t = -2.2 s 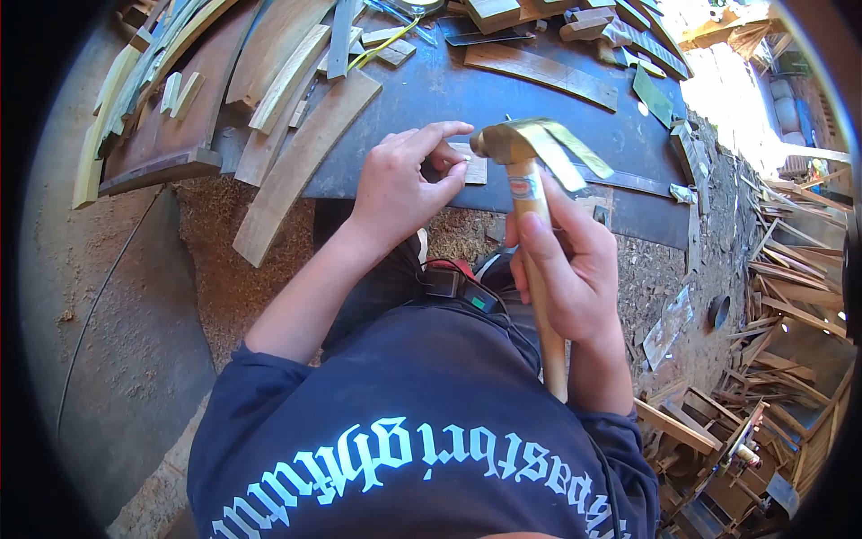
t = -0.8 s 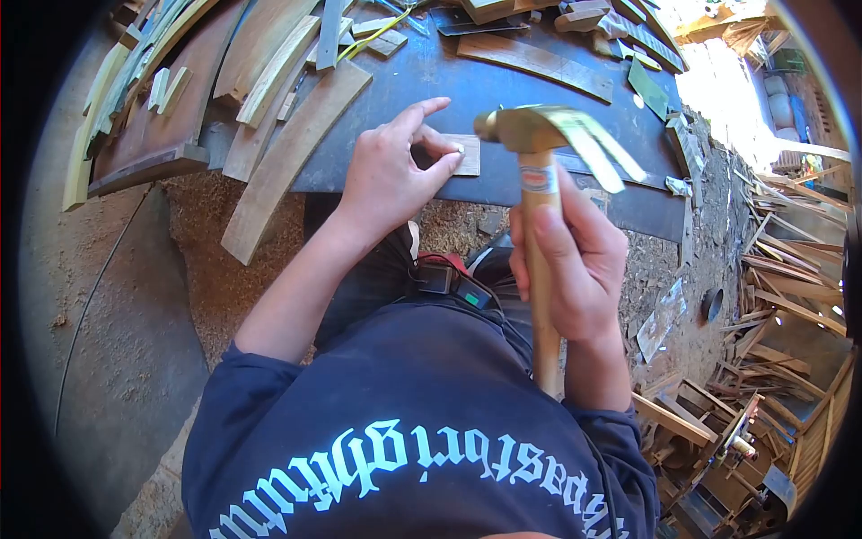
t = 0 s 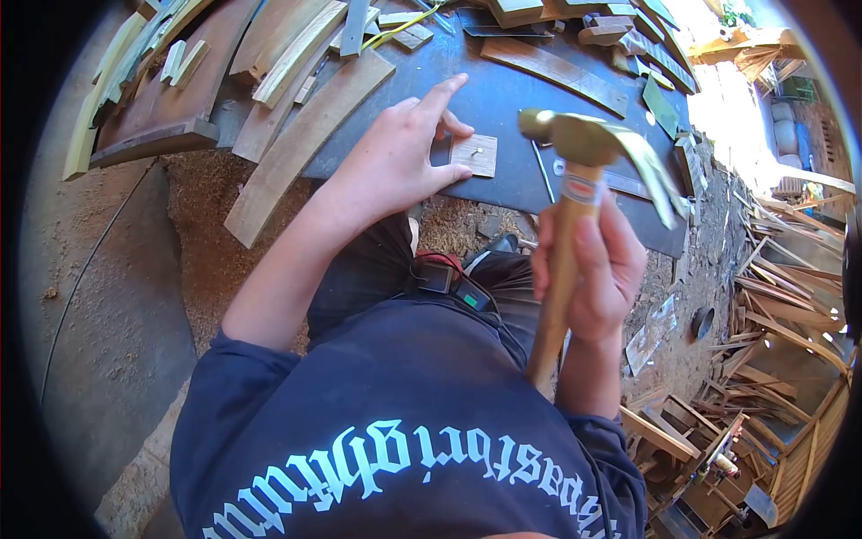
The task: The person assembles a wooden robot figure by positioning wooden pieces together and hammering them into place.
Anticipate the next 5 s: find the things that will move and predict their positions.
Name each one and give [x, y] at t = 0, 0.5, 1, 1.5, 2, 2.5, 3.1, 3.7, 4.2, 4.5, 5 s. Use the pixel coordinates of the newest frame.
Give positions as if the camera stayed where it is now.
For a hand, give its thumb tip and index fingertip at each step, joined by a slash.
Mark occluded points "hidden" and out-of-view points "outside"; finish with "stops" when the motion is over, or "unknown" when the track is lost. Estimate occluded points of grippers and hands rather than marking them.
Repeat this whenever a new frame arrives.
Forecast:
claw hammer with wooden handle: [571, 236] [544, 236] [630, 203] [623, 150] [670, 195] [670, 195] [626, 160] [578, 230] [528, 234] [531, 240] [577, 245]
small square wooden plate with nail: [473, 155] [473, 155] [477, 158] [519, 184] [594, 257] [567, 234] [487, 161] [478, 160] stops
left hand: [464, 168]/[469, 77] [465, 167]/[476, 87] [466, 172]/[480, 137] [491, 183]/[507, 166] [561, 243]/[588, 232] [531, 227]/[556, 212] [474, 168]/[482, 137] [459, 173]/[462, 135] [456, 172]/[456, 137] stops
right hand: [582, 214]/[565, 158] [548, 197]/[520, 167] [611, 171]/[630, 129] [610, 139]/[628, 114] [579, 279]/[603, 240] [554, 262]/[576, 226] [609, 156]/[635, 134] [576, 215]/[573, 165] [536, 231]/[542, 164] [528, 232]/[530, 167] [584, 237]/[602, 173]

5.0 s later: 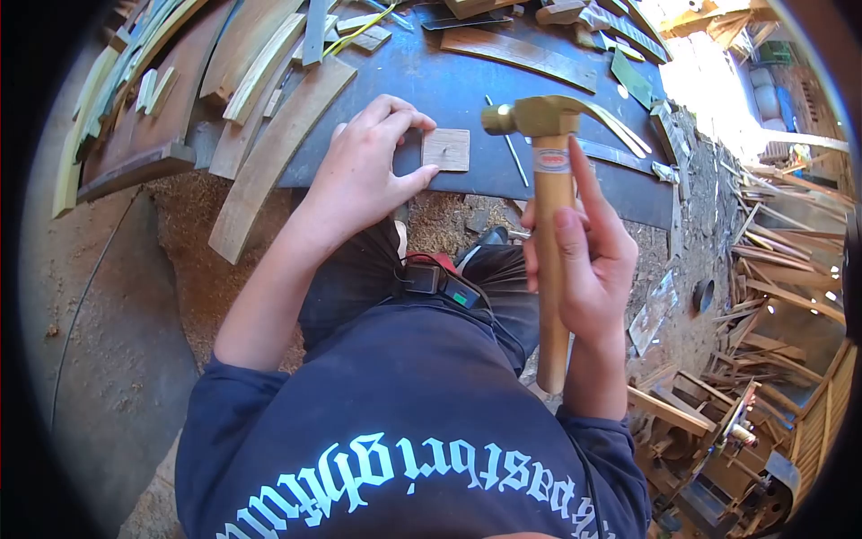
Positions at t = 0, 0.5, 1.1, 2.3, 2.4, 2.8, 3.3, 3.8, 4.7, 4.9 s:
claw hammer with wooden handle: [554, 222] [593, 256] [616, 174] [610, 159] stops
small square wooden plate with nail: [446, 150] [519, 225] [557, 238] [555, 260] [550, 272] [563, 289] [564, 290] [595, 303] hidden hidden
wooden robot figure: outside outside outside outside outside outside [705, 31] [822, 239] [561, 512] outside
carved wooden robot arm: hidden hidden hidden hidden hidden hidden hidden hidden [506, 494] outside
left hand: [423, 162]/[422, 135] [476, 227]/[489, 227] [533, 249]/[528, 251] [458, 17]/outside [460, 15]/outside [485, 5]/outside outside unknown
right hand: [557, 211]/[569, 145] [616, 258]/[622, 199] [617, 192]/[637, 153] [562, 273]/[560, 246] [559, 281]/[556, 254] [567, 296]/[565, 271] [564, 296]/[562, 269] [589, 309]/[590, 311] [632, 364]/[598, 298] [612, 460]/[612, 387]

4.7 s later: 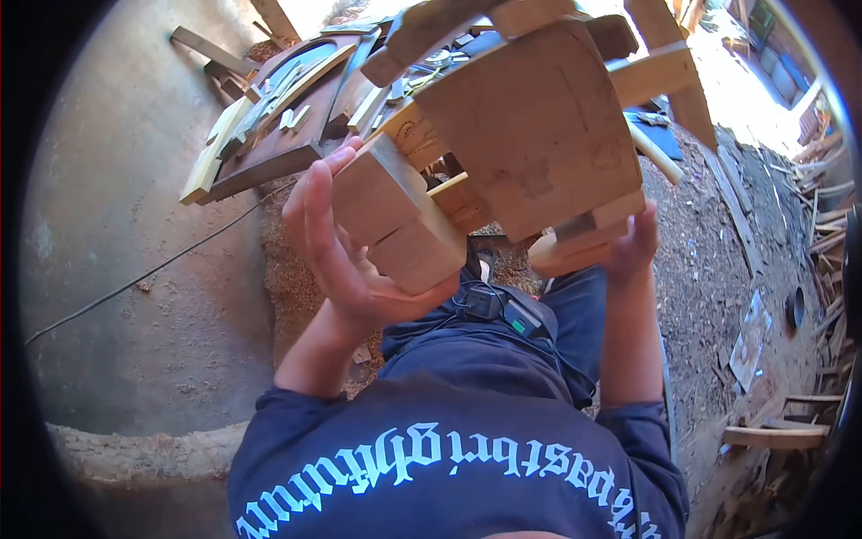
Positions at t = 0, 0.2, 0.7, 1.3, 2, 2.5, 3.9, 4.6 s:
small square wooden plate with nail: hidden hidden hidden hidden hidden [573, 104] [525, 106] [599, 75]
wooden robot figure: [528, 128] [506, 114] [495, 100] [485, 99] [508, 153] [474, 83] [479, 55] [486, 43]
carved wooden robot arm: [424, 34] [385, 56] [394, 69] [416, 60] [441, 124] [401, 89] [414, 65] [431, 54]
left hand: [468, 262]/[314, 153] [465, 247]/[326, 176] [412, 215]/[381, 147] [407, 163]/[393, 132] [487, 222]/[483, 181] [469, 141]/[454, 124] [464, 87]/[469, 92] [478, 61]/[495, 81]
right hand: [659, 209]/[602, 169] [624, 184]/[579, 134] [552, 93]/[540, 89] [522, 90]/[527, 90] [547, 131]/[548, 137] [557, 125]/[570, 97] [520, 146]/[503, 102] [606, 87]/[621, 61]

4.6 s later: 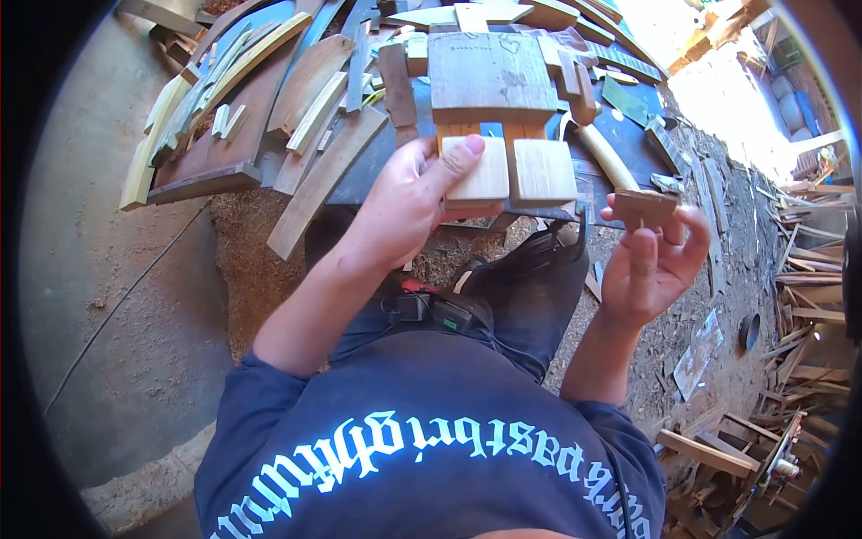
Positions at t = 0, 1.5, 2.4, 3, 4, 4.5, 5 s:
small square wooden plate with nail: [644, 212] [546, 376] [563, 335] [524, 338] hidden hidden hidden
wooden robot figure: [490, 81] [514, 177] [422, 81] [414, 92] [420, 99] [428, 100] [432, 102]
carved wooden robot arm: [397, 92] [375, 183] [335, 87] [332, 105] [284, 180] [260, 179] [286, 170]
left hand: [470, 133]/[489, 144] [460, 265]/[513, 226] [418, 161]/[409, 114] [410, 173]/[392, 127] [383, 176]/[352, 122] [343, 181]/[325, 134] [279, 191]/[277, 157]
right hand: [645, 244]/[682, 200] [530, 400]/[570, 369] [577, 339]/[587, 315] [533, 341]/[540, 319] [510, 224]/[500, 190] [454, 104]/[463, 60] [466, 110]/[465, 65]

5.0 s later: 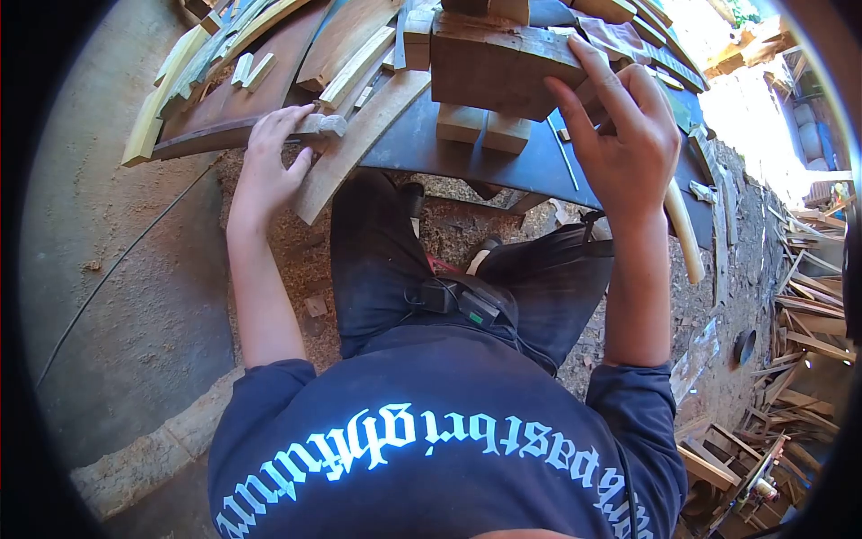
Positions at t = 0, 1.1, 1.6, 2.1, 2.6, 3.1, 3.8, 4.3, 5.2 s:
small square wooden plate with nail: hidden hidden hidden [652, 161] [686, 278] [697, 388] [615, 482] [605, 363] [549, 175]
wooden robot figure: [501, 70] [477, 76] [484, 75] [476, 67] [587, 45] [694, 182] [499, 337] [486, 219] [497, 177]
carved wooden robot arm: [315, 125] hidden hidden hidden hidden [464, 83] stops
left hand: [307, 147]/[309, 109] [450, 148]/[442, 85] [470, 147]/[448, 89] [501, 159]/[480, 101] [675, 189]/[646, 124] [731, 327]/[709, 278] [463, 394]/[498, 385] [458, 203]/[492, 226] [464, 164]/[478, 206]
right hand: [553, 85]/[566, 38] [558, 83]/[572, 35] [575, 91]/[589, 44] [656, 116]/[635, 74] [693, 301]/[711, 235] [683, 397]/[728, 387] [600, 505]/[625, 476] [579, 281]/[587, 292] [514, 195]/[550, 184]

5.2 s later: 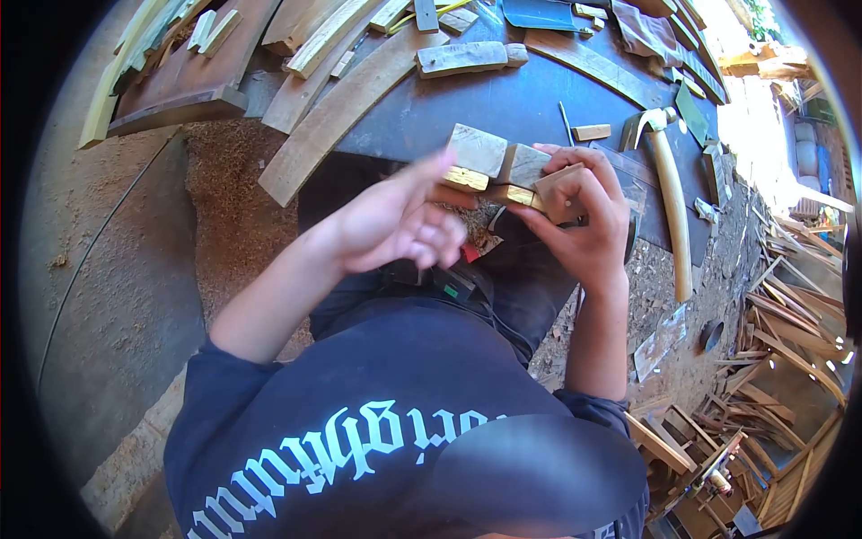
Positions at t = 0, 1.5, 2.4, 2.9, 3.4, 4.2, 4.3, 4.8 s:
small square wooden plate with nail: [563, 193] [464, 144] [468, 153] [473, 154] stops
wooden robot figure: [496, 172] [503, 170] [507, 174] [514, 179] stops
left hand: [465, 169]/[475, 214] [459, 189]/[454, 116] [453, 184]/[463, 112] [458, 187]/[471, 109] [452, 187]/[466, 119] [469, 179]/[476, 124] stops
right hand: [518, 207]/[564, 205] [467, 172]/[479, 130] [460, 185]/[469, 131] [471, 188]/[483, 142] [473, 187]/[486, 141] [487, 195]/[520, 120] [626, 154]/[654, 123] [668, 148]/[677, 132]

